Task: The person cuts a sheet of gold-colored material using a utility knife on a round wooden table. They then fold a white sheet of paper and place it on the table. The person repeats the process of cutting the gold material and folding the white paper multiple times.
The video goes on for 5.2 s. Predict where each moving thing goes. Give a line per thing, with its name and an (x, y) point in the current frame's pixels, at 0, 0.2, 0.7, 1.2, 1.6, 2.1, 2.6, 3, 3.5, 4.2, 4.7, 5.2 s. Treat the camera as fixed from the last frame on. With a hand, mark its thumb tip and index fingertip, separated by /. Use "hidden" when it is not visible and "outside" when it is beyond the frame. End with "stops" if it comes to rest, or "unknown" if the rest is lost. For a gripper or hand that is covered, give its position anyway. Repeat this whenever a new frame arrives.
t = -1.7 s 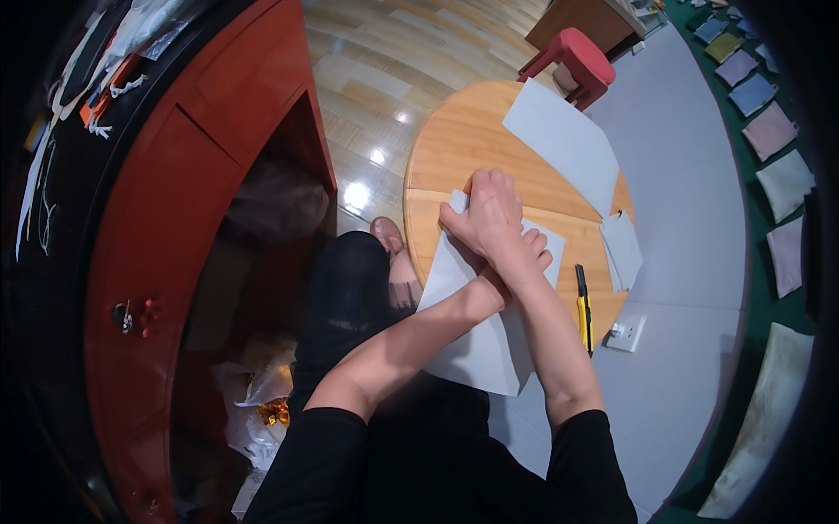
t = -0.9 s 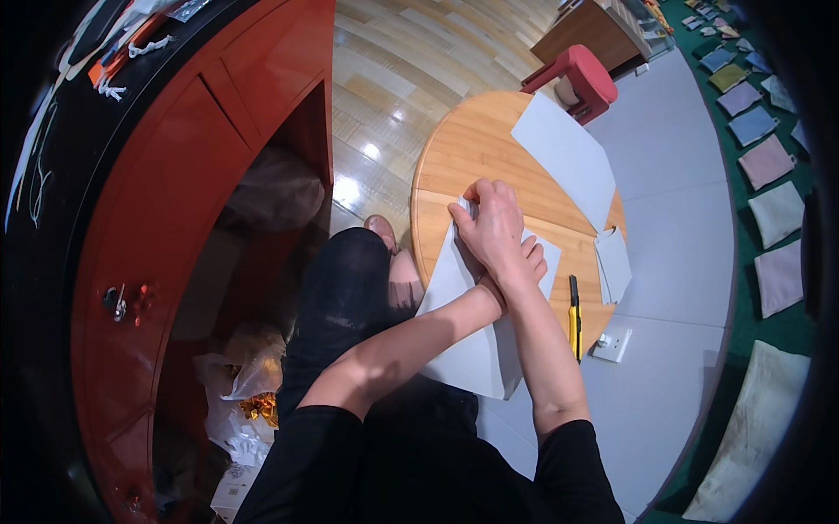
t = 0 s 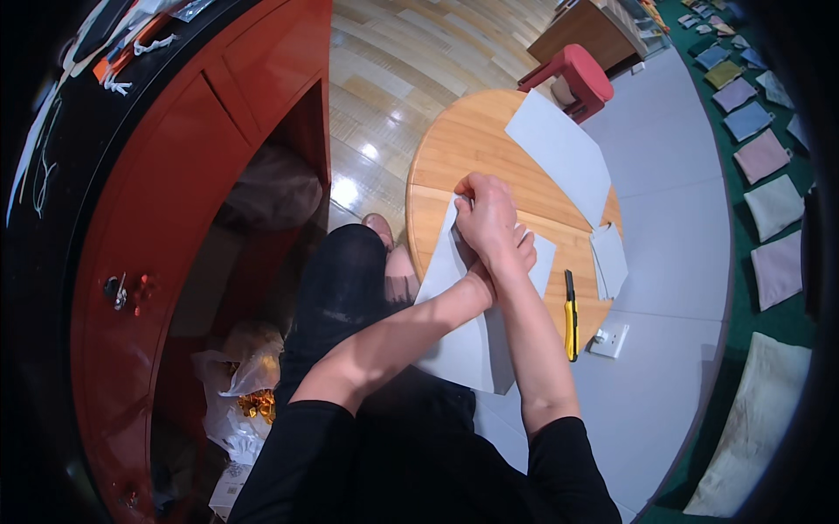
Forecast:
gold foil sheet with white back: (480, 299) (474, 295) (473, 295) (471, 298) (472, 298) (472, 299) (477, 299) (478, 297) (480, 298) (491, 263) stops
left hand: (520, 275)/(530, 248) (512, 275)/(525, 248) (512, 263)/(524, 249) (516, 282)/(528, 248) (515, 284)/(521, 255) (508, 285)/(509, 276) (411, 300)/(454, 296) (409, 306)/(445, 305) (423, 308)/(441, 296) (438, 252)/(426, 250) (435, 253)/(449, 226) (436, 257)/(445, 214)
right hand: (460, 200)/(463, 193) (455, 199)/(454, 189) (566, 264)/(568, 253) (542, 362)/(554, 343) (506, 371)/(497, 349) (511, 366)/(489, 349) (517, 370)/(490, 353) (530, 379)/(496, 351) (523, 361)/(515, 344) (539, 286)/(536, 294) (541, 286)/(548, 279) (539, 291)/(546, 279)

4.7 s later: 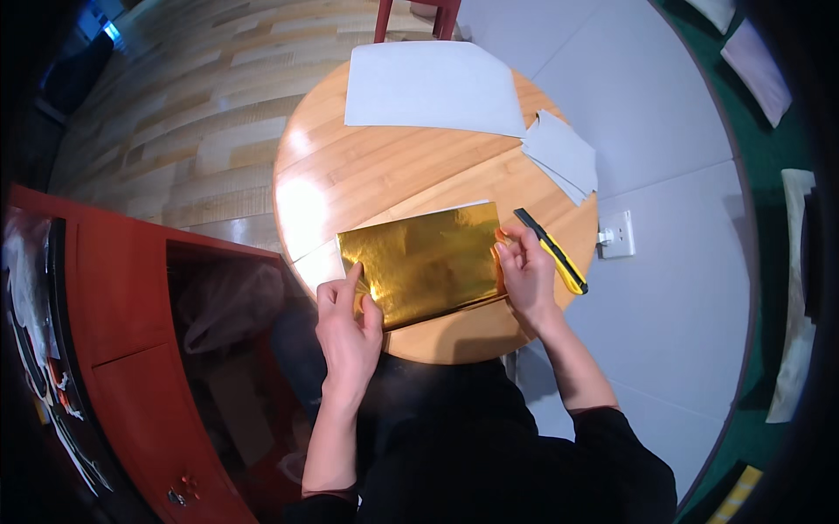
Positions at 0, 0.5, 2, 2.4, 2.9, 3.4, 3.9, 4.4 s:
gold foil sheet with white back: (426, 262) (428, 265) (430, 268) (427, 268) (429, 267) (438, 255) (442, 250) (444, 251)
left hand: (364, 299)/(358, 266) (366, 303)/(345, 259) (375, 314)/(345, 266) (374, 314)/(343, 265) (372, 305)/(344, 259) (384, 301)/(353, 255) (396, 298)/(359, 253) (397, 296)/(359, 253)
right hand: (500, 244)/(504, 231) (503, 249)/(504, 230) (508, 251)/(507, 229) (507, 251)/(506, 229) (509, 243)/(506, 223) (515, 236)/(513, 218) stops

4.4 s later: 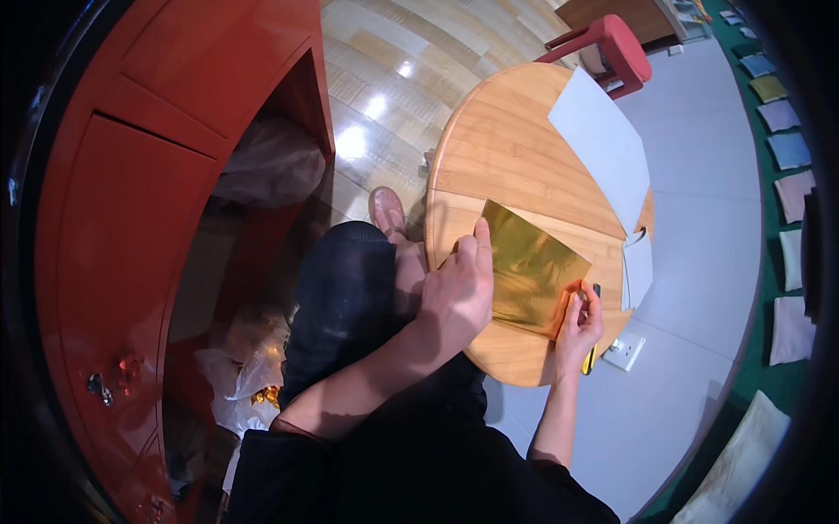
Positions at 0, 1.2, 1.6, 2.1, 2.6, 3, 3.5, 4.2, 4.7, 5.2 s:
gold foil sheet with white back: (530, 272) (517, 270) (514, 268) (510, 265) (507, 266) (505, 264) (505, 265) (521, 275) stops
left hand: (479, 284)/(477, 224) (479, 253)/(466, 227) (484, 246)/(521, 219) (495, 263)/(536, 251) (506, 257)/(540, 255) (510, 270)/(547, 260) (514, 280)/(545, 256) (517, 265)/(548, 264) (523, 277)/(546, 261) (523, 279)/(547, 260)
right hand: (576, 296)/(582, 282) (564, 292)/(574, 279) (559, 289)/(572, 277) (558, 285)/(566, 277) (562, 282)/(565, 271) (558, 280)/(563, 268) (560, 280)/(566, 268) (475, 330)/(495, 302) (456, 350)/(489, 305) (507, 363)/(538, 329)

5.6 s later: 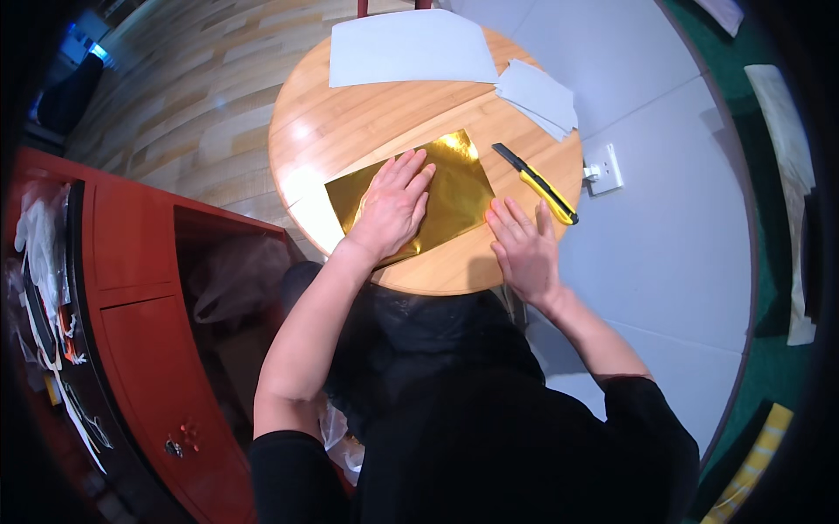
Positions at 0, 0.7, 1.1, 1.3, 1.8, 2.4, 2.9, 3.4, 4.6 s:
gold foil sheet with white back: (412, 199) (427, 195) (427, 198) (429, 197) (429, 193) (428, 204) (428, 203) (431, 203) (429, 211)
yellow and black utility knife: (537, 185) (537, 185) (537, 185) (537, 185) (537, 185) (533, 188) (519, 219) (533, 212) (528, 252)
left hand: (424, 193)/(432, 165) (430, 192)/(431, 157) (428, 192)/(430, 157) (427, 191)/(429, 157) (424, 190)/(429, 157) (417, 210)/(442, 188) (418, 216)/(443, 182) (420, 217)/(428, 169) (426, 218)/(426, 157)
right hand: (496, 243)/(492, 211) (450, 241)/(472, 191) (407, 304)/(431, 232) (429, 286)/(435, 232) (496, 215)/(487, 192) (538, 210)/(547, 190) (527, 237)/(526, 217) (537, 237)/(545, 214) (534, 266)/(537, 243)

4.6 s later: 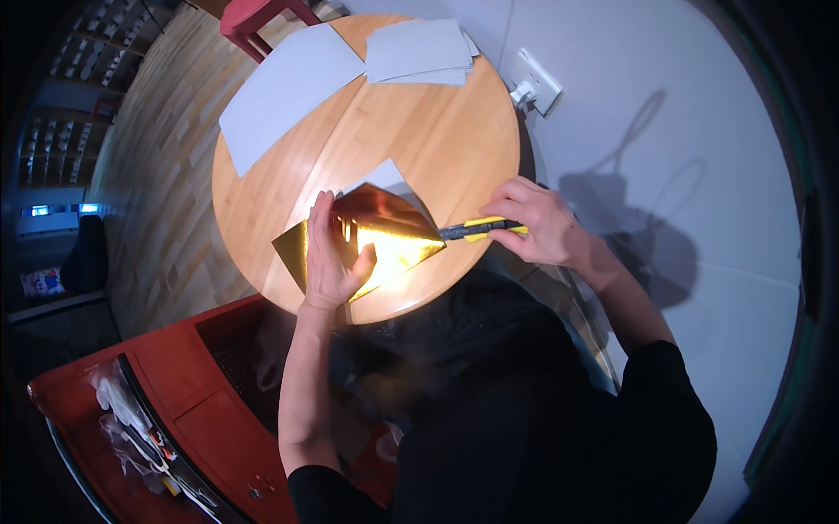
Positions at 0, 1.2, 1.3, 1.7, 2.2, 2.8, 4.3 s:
gold foil sheet with white back: (363, 238) (402, 231) (402, 231) (403, 234) (403, 232) (413, 230) (415, 228)
yellow and black utility knife: (482, 228) (521, 225) (522, 225) (523, 230) (525, 239) (526, 234) (519, 239)
left hand: (368, 243)/(330, 194) (442, 258)/(480, 239) (441, 256)/(476, 232) (450, 258)/(471, 223) (452, 256)/(471, 221) (465, 252)/(482, 216) (446, 259)/(457, 242)
right hand: (500, 236)/(488, 214) (526, 238)/(519, 214) (527, 237)/(519, 215) (531, 243)/(522, 220) (530, 251)/(525, 229) (531, 245)/(525, 225) (523, 249)/(518, 228)

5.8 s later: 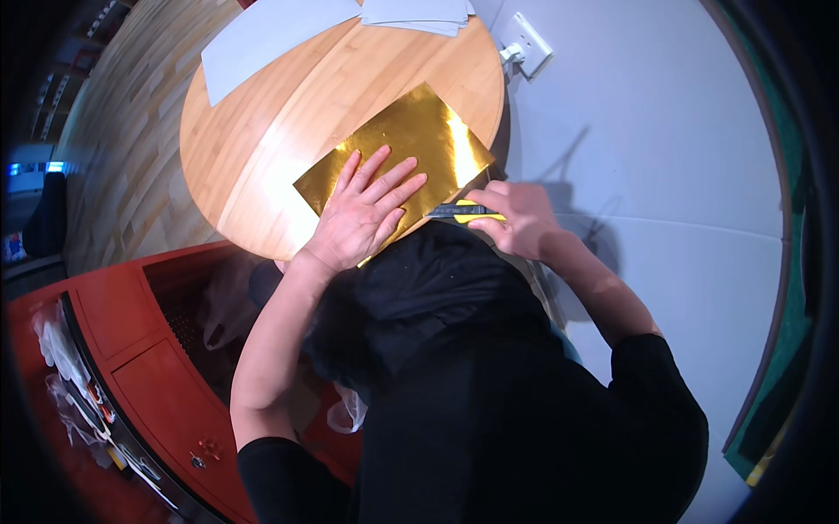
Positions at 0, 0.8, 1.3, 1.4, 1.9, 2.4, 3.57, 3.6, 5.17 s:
gold foil sheet with white back: (393, 168) (410, 159) (420, 153) (422, 152) (421, 151) (419, 151) (393, 156) (394, 155) (385, 141)
yellow and black utility knife: (471, 212) (477, 195) (471, 209) (478, 214) (453, 224) (454, 277) (445, 68) stops
right hand: (474, 224)/(471, 201) (477, 208)/(475, 187) (476, 222)/(472, 200) (480, 226)/(476, 203) (457, 236)/(455, 212) (466, 287)/(457, 263) (488, 134)/(490, 159) (486, 140)/(489, 166) (430, 163)/(418, 161)

